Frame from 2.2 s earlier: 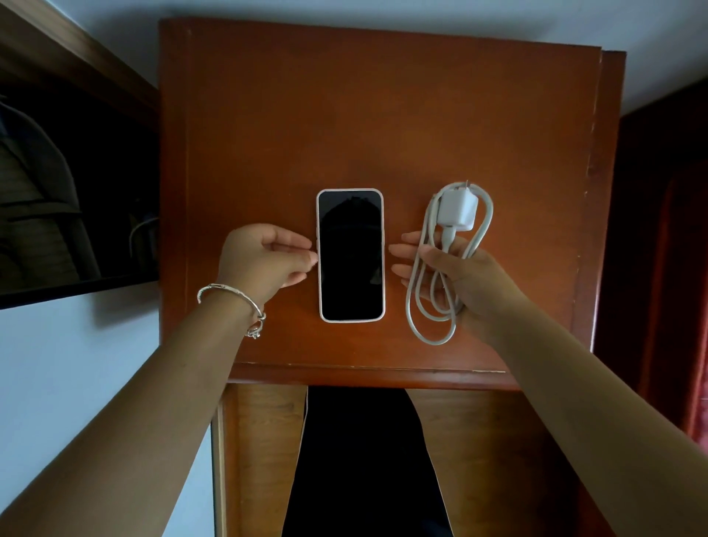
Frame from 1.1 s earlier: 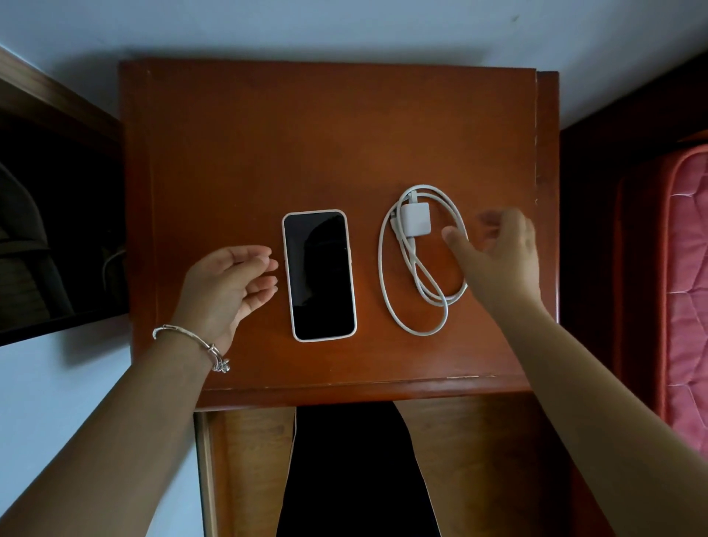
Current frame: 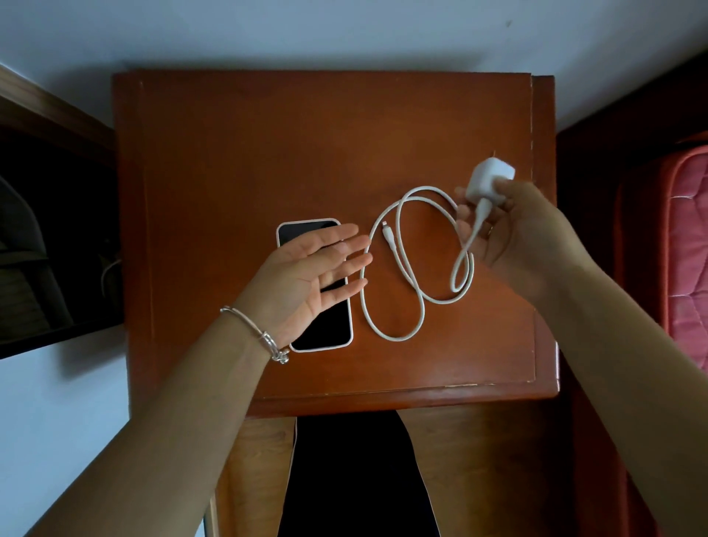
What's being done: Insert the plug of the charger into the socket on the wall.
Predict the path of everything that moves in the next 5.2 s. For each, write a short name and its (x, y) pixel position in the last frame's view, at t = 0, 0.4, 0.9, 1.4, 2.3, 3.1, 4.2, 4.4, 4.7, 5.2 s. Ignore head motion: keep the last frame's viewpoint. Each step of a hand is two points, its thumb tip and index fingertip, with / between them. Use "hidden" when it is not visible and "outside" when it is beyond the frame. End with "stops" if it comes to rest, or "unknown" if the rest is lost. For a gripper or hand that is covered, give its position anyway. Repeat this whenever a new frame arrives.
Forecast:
white charger with cable: (478, 221) (503, 227) (499, 235) (518, 216) hidden hidden hidden hidden hidden hidden
left hand: (347, 249)/(357, 230) (388, 252)/(385, 237) (397, 233)/(390, 243) (371, 195)/(358, 193) unknown
right hand: (489, 181)/(462, 189) (510, 193)/(485, 194) (505, 194)/(480, 199) (659, 81)/(575, 113) unknown

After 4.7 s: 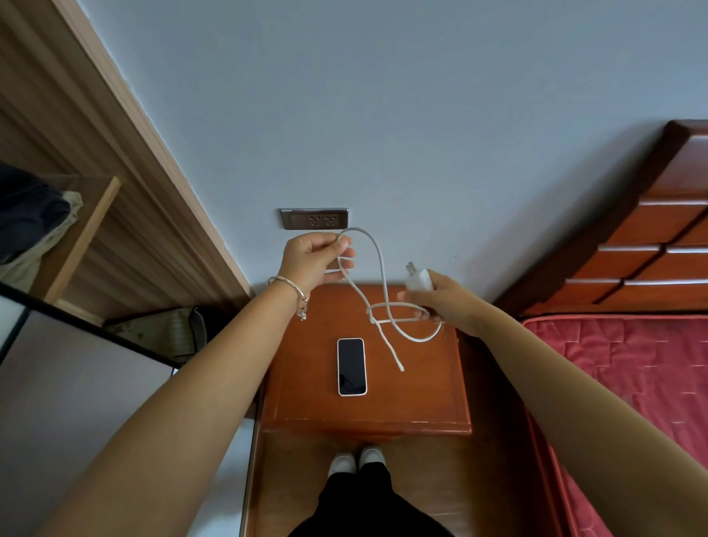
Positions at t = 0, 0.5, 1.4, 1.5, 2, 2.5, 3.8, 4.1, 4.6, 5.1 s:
white charger with cable: (386, 293) (382, 288) (410, 300) (412, 303) (397, 302) (390, 304) (393, 319) (392, 315) (382, 329) (353, 342)
left hand: (344, 243)/(350, 243) (284, 279)/(291, 278) (289, 331)/(318, 309) (312, 312)/(332, 299) (384, 314)/(394, 298) (362, 304)/(360, 301) (355, 304)/(363, 287) (355, 296)/(362, 298) (296, 310)/(308, 307) (270, 315)/(282, 306)
right hand: (397, 296)/(405, 292) (457, 248)/(469, 259) (426, 260)/(435, 260) (414, 265)/(425, 263) (404, 258)/(416, 258) (391, 270)/(391, 267) (386, 281)/(384, 281) (393, 272)/(397, 273) (428, 250)/(420, 265) (384, 243)/(373, 254)

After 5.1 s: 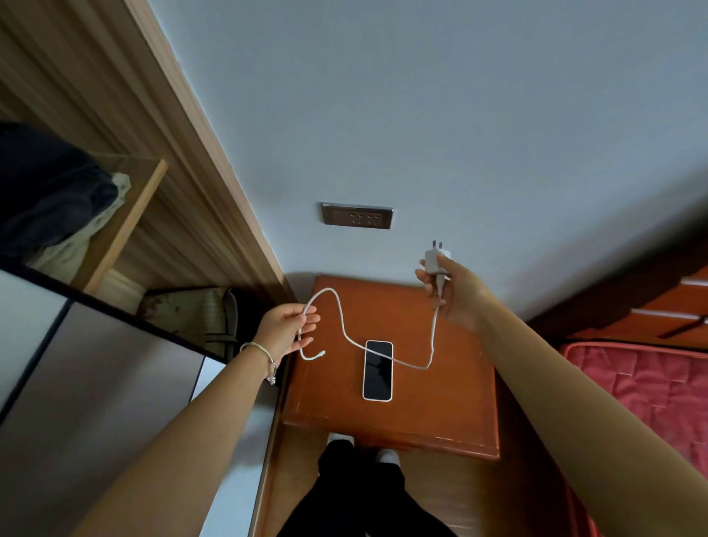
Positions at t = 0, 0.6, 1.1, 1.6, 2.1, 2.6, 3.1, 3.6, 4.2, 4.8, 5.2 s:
white charger with cable: (387, 358) (349, 327) (355, 296) (356, 300) (359, 292) (358, 288) (357, 286) (348, 277) (346, 278) (341, 284) (340, 293)
left hand: (303, 318)/(316, 310) (290, 294)/(301, 288) (288, 293)/(298, 286) (292, 292)/(300, 284) (298, 289)/(308, 280) (296, 289)/(305, 279) (303, 282)/(312, 273) (299, 269)/(309, 260) (293, 280)/(303, 270) (288, 293)/(296, 283) (287, 299)/(295, 289)
right hand: (433, 255)/(418, 265) (381, 239)/(376, 248) (367, 233)/(365, 240) (367, 232)/(365, 238) (371, 234)/(367, 239) (371, 228)/(366, 229) (369, 234)/(366, 236) (368, 228)/(367, 222) (371, 224)/(366, 234) (368, 229)/(359, 233) (369, 235)/(365, 248)

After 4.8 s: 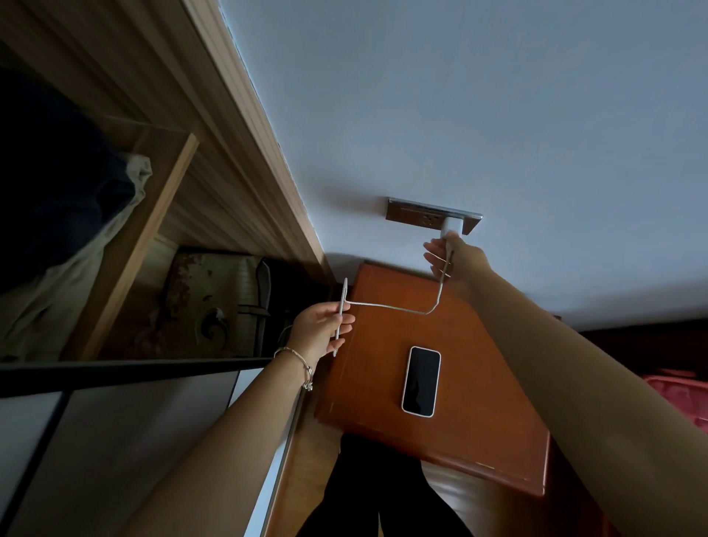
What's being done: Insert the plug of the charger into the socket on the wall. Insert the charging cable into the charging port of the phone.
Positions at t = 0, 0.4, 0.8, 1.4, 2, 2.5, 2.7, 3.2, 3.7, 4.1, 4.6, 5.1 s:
phone in a white case: (421, 381) (421, 381) (421, 381) (421, 381) (421, 381) (421, 381) (421, 381) (421, 381) (421, 381) (424, 378) (411, 376) (408, 359)
white charger with cable: (404, 310) (402, 318) (413, 318) (439, 330) (412, 344) (351, 359) (355, 352) (354, 341) (354, 340) (356, 338) (358, 343) (359, 345)
left hand: (339, 316)/(351, 306) (339, 327)/(350, 317) (355, 339)/(365, 330) (400, 396)/(410, 386) (396, 410)/(399, 408) (370, 410)/(374, 406) (370, 400)/(374, 396) (379, 375)/(383, 367) (401, 380)/(406, 372) (412, 379)/(417, 372) (399, 378)/(403, 373) (397, 361)/(399, 359)
right hand: (443, 239)/(431, 244) (445, 249)/(436, 262) (467, 334)/(454, 339) (463, 413)/(443, 426) (510, 401)/(494, 401) (481, 406)/(472, 406) (474, 397)/(465, 397) (462, 389)/(450, 387) (453, 383)/(443, 381) (459, 378)/(449, 377) (456, 384)/(449, 393) (434, 404)/(427, 416)

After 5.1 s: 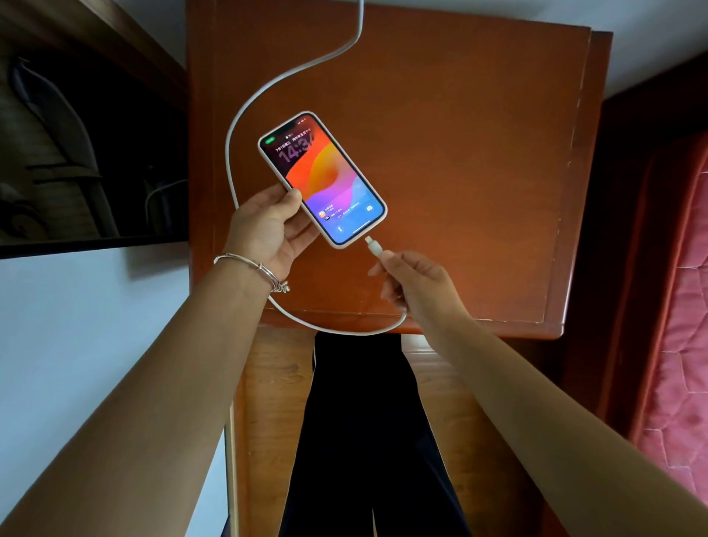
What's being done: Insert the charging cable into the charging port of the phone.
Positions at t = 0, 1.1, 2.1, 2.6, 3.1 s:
phone in a white case: (323, 179) (331, 201) (367, 232) (368, 219) (376, 208)
left hand: (299, 186)/(303, 181) (308, 206)/(311, 199) (338, 241)/(348, 219) (335, 221)/(353, 207) (333, 205)/(344, 197)
right hand: (382, 250)/(371, 273) (380, 263)/(370, 284) (411, 254)/(396, 252) (403, 231)/(397, 215) (405, 219)/(402, 206)

